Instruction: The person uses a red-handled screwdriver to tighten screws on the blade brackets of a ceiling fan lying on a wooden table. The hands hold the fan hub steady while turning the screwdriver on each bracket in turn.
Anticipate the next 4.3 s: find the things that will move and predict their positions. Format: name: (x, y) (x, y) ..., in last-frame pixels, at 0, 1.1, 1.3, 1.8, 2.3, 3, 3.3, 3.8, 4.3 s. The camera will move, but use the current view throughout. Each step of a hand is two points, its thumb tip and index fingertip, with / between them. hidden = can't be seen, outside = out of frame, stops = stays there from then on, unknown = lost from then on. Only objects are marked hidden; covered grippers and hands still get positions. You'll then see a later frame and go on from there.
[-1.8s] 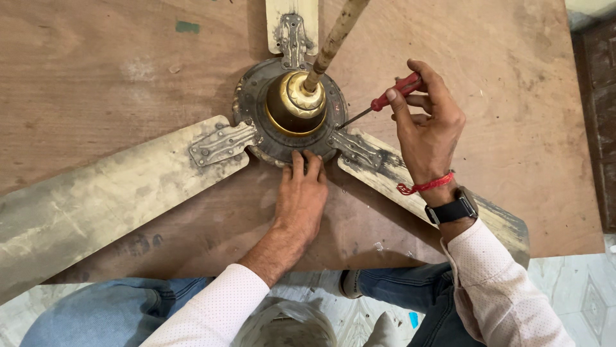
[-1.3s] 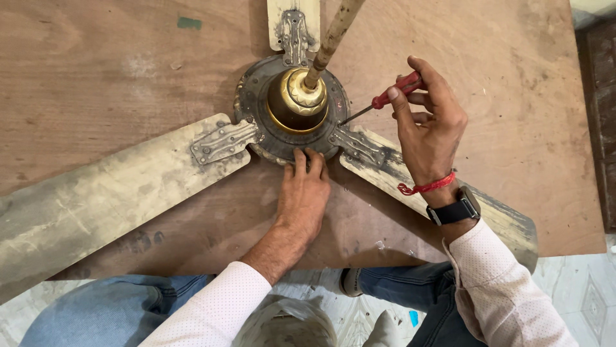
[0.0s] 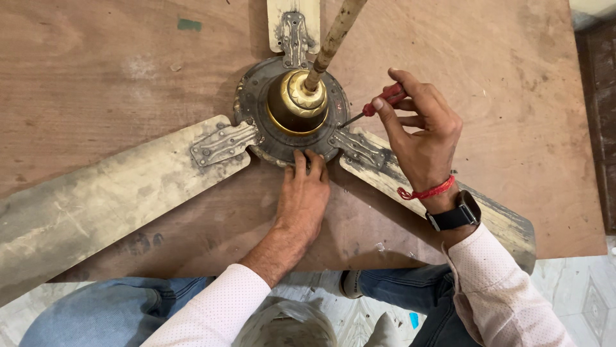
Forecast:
right hand: (378, 102)/(391, 71) (381, 103)/(387, 83) (380, 104)/(385, 85) (379, 105)/(379, 82) (390, 98)/(409, 66) (396, 92)/(406, 72) stops

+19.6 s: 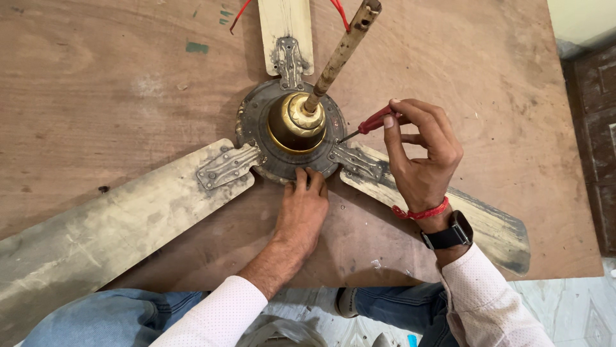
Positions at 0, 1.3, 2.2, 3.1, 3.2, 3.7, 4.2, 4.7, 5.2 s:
left hand: (304, 223)/(315, 181) (216, 276)/(204, 267) (303, 222)/(319, 183) (298, 210)/(309, 181) stops

